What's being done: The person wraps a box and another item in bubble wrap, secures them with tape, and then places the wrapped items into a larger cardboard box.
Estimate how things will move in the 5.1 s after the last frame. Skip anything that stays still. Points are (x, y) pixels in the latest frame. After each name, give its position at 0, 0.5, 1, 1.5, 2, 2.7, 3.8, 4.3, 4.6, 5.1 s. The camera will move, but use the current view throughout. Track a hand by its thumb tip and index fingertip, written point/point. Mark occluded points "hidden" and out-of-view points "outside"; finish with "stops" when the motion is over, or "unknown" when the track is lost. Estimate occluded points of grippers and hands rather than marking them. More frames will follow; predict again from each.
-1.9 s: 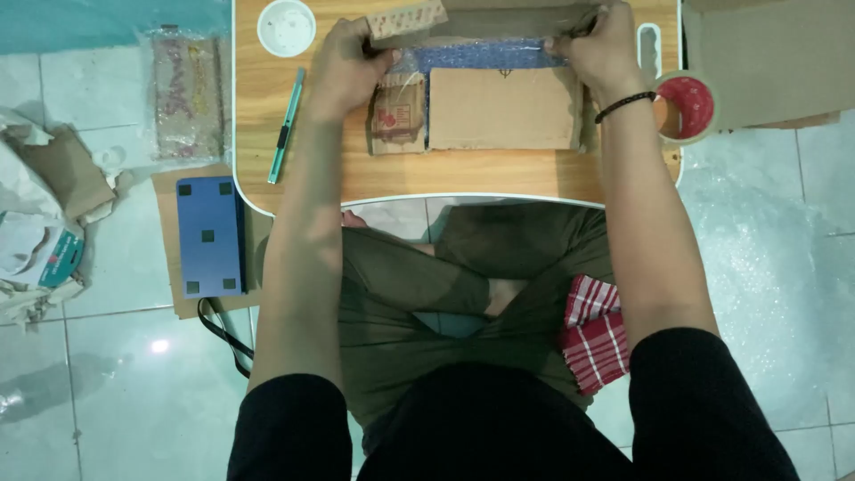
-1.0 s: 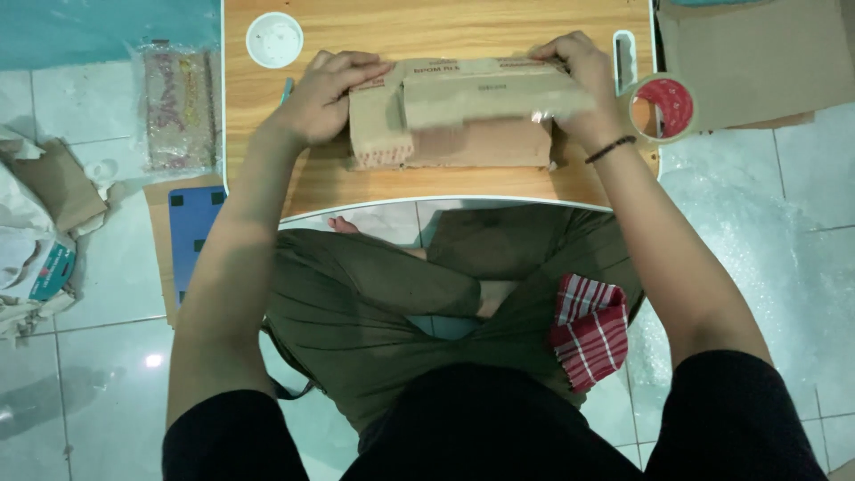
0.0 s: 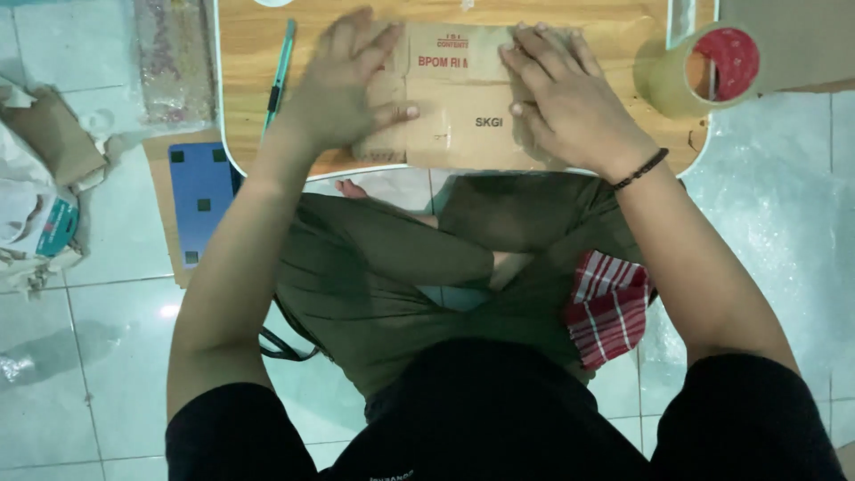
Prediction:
left hand: (411, 113)/(396, 29) (413, 120)/(403, 29) (410, 104)/(422, 47) (479, 55)/(479, 20) (478, 39)/(474, 28) (476, 34)/(481, 25) (391, 139)/(366, 82) (395, 139)/(382, 94) (378, 53)/(352, 34) (390, 34)/(388, 44)
right hand: (522, 105)/(509, 45) (460, 145)/(486, 47) (460, 141)/(488, 61) (454, 141)/(485, 60) (452, 145)/(488, 75) (450, 148)/(489, 79) (477, 168)/(474, 86) (497, 107)/(487, 91) (559, 40)/(515, 18) (506, 34)/(497, 22)

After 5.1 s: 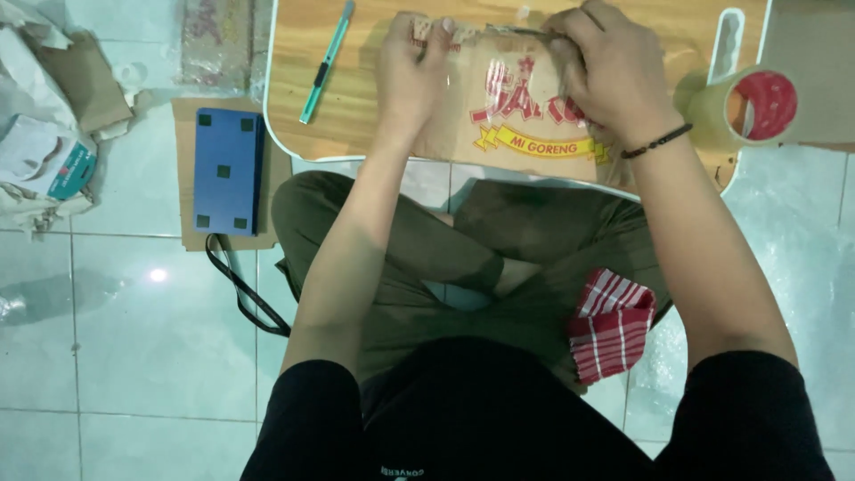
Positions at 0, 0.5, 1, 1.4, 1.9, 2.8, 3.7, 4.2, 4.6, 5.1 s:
brown cardboard package: (514, 100) (513, 101) (525, 100) (523, 106) (520, 105) (514, 107) (528, 103) (526, 109) (513, 111) (545, 68)
left hand: (444, 25)/(438, 34) (441, 28)/(438, 24) (521, 90)/(528, 37) (525, 88)/(528, 43) (530, 87)/(529, 40) (529, 89)/(525, 40) (525, 84)/(520, 40) (480, 66)/(463, 7) (418, 88)/(378, 35) (443, 93)/(446, 51)
right hand: (560, 40)/(553, 27) (505, 154)/(537, 39) (508, 149)/(559, 41) (628, 70)/(632, 55) (619, 74)/(618, 46) (605, 73)/(614, 54) (541, 189)/(600, 51) (535, 182)/(580, 59) (532, 178)/(575, 61) (634, 74)/(637, 58)

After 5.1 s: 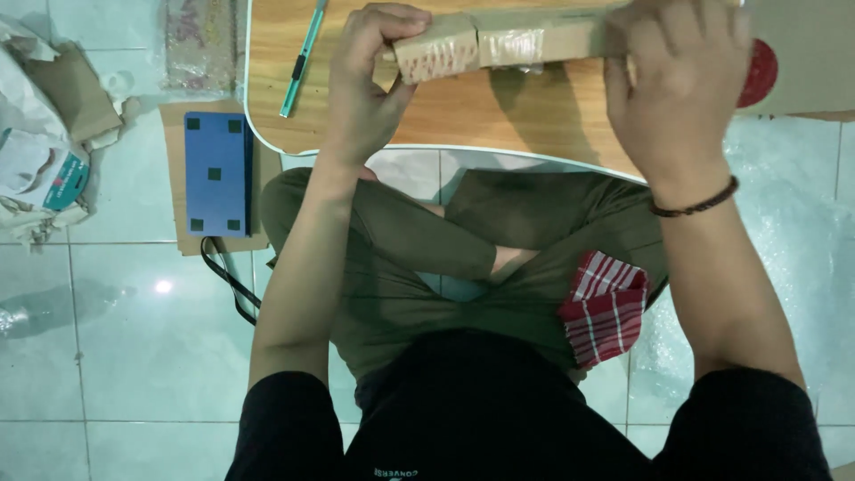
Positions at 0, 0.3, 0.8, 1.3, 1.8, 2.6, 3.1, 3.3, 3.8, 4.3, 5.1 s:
brown cardboard package: (521, 43) (502, 59) (503, 63) (502, 78) (508, 73) (507, 69) (506, 61) stops
clear packing tape roll: (756, 72) (756, 72) (756, 72) (756, 72) (756, 72) (756, 72) (756, 72) (756, 72) (747, 71) (499, 287) (452, 231)
left hand: (421, 76)/(419, 31) (396, 97)/(408, 76) (414, 108)/(409, 59) (411, 121)/(392, 56) (450, 128)/(420, 104) (408, 120)/(384, 78) (412, 125)/(369, 75) (414, 225)/(410, 189) (445, 256)/(451, 245) (501, 284)/(498, 230) (429, 177)/(427, 177)
right hand: (616, 44)/(617, 27) (528, 132)/(558, 88) (573, 105)/(610, 59) (568, 116)/(616, 65) (581, 113)/(629, 90) (586, 119)/(622, 86) (587, 125)/(647, 78) (701, 152)/(733, 124) (695, 98)/(745, 46) (495, 304)/(491, 261) (445, 281)/(468, 261)

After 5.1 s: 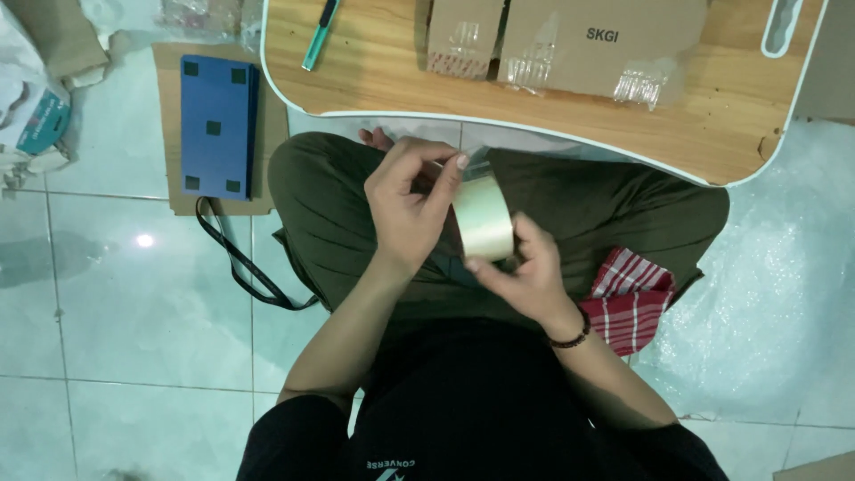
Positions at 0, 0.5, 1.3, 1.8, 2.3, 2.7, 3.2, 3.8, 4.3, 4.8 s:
brown cardboard package: (561, 37) (561, 37) (548, 13) hidden hidden hidden hidden hidden hidden hidden
clear packing tape roll: (482, 218) (492, 242) (455, 274) (470, 245) (473, 245) (479, 233) (472, 227) (468, 217) (476, 227) (470, 226)
left hand: (462, 156)/(460, 155) (489, 144)/(488, 147) (452, 257)/(446, 252) (475, 264)/(477, 263) (499, 193)/(493, 192) (498, 115)/(486, 111) (492, 102)/(480, 96) (503, 107)/(474, 44) (503, 99)/(482, 24) (502, 100)/(480, 23)
right hand: (464, 268)/(490, 248) (475, 250)/(489, 201) (512, 44)/outside (546, 22)/outside (463, 270)/(471, 251) (473, 230)/(461, 218) (467, 225)/(455, 218) (461, 217)/(471, 169) (480, 215)/(473, 190) (468, 213)/(467, 190)

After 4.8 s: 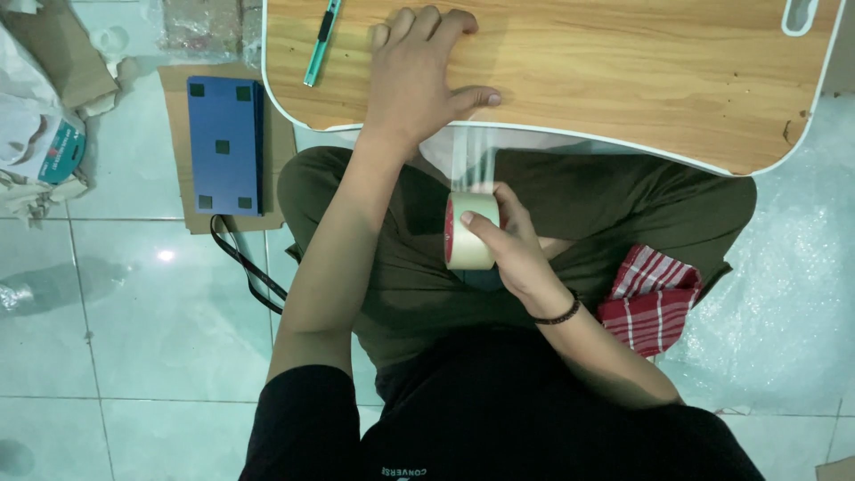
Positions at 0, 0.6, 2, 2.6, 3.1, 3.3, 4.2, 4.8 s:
clear packing tape roll: (472, 231) (471, 228) (462, 222) (467, 239) (466, 242) (464, 246) (504, 262) (531, 244)
teal utility knife: (322, 41) (322, 41) (313, 7) (447, 187) (462, 186) (466, 184) (496, 190) (561, 183)
left hand: (498, 103)/(470, 28) (488, 95)/(469, 20) (310, 22)/outside (415, 196)/(422, 188) (434, 188)/(443, 180) (436, 188)/(440, 188) (516, 255)/(499, 203) (554, 184)/(551, 182)
right hand: (470, 218)/(468, 195) (467, 220)/(461, 191) (461, 204)/(457, 185) (470, 203)/(458, 202) (475, 193)/(456, 203) (478, 196)/(457, 206) (479, 268)/(489, 232) (524, 248)/(536, 230)

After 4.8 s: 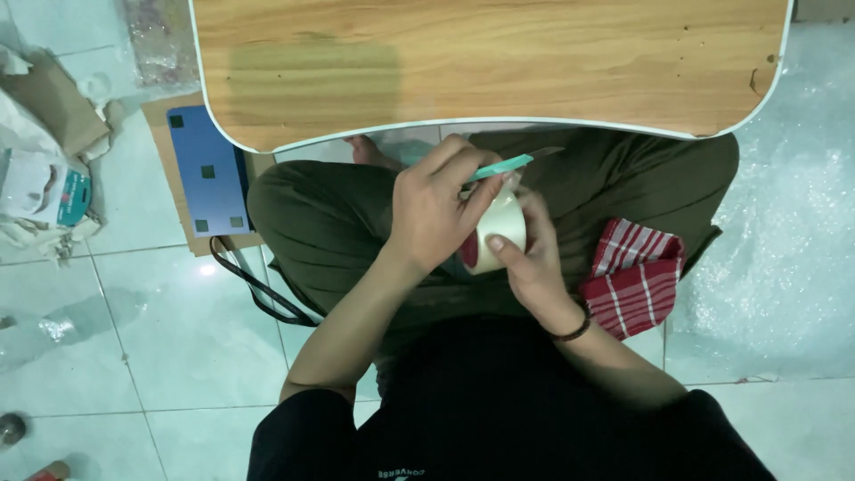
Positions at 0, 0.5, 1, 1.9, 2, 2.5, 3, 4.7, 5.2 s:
clear packing tape roll: (493, 231) (487, 222) (487, 217) (489, 203) (490, 206) (481, 222) (474, 230) (530, 254) hidden
teal utility knife: (505, 166) (493, 120) (498, 93) (502, 33) (522, 19) (516, 16) (523, 80) (522, 205) (276, 17)
left hand: (503, 168)/(500, 166) (501, 134)/(481, 139) (493, 104)/(484, 85) (502, 79)/(477, 17) (518, 66)/(495, 9) (494, 98)/(486, 17) (503, 91)/(493, 50) (525, 218)/(517, 202) (280, 48)/(262, 11)
right hand: (489, 236)/(504, 216) (451, 262)/(476, 247) (468, 231)/(475, 229) (471, 209)/(487, 164) (472, 210)/(487, 170) (475, 220)/(481, 188) (481, 196)/(466, 200) (505, 258)/(511, 228) outside

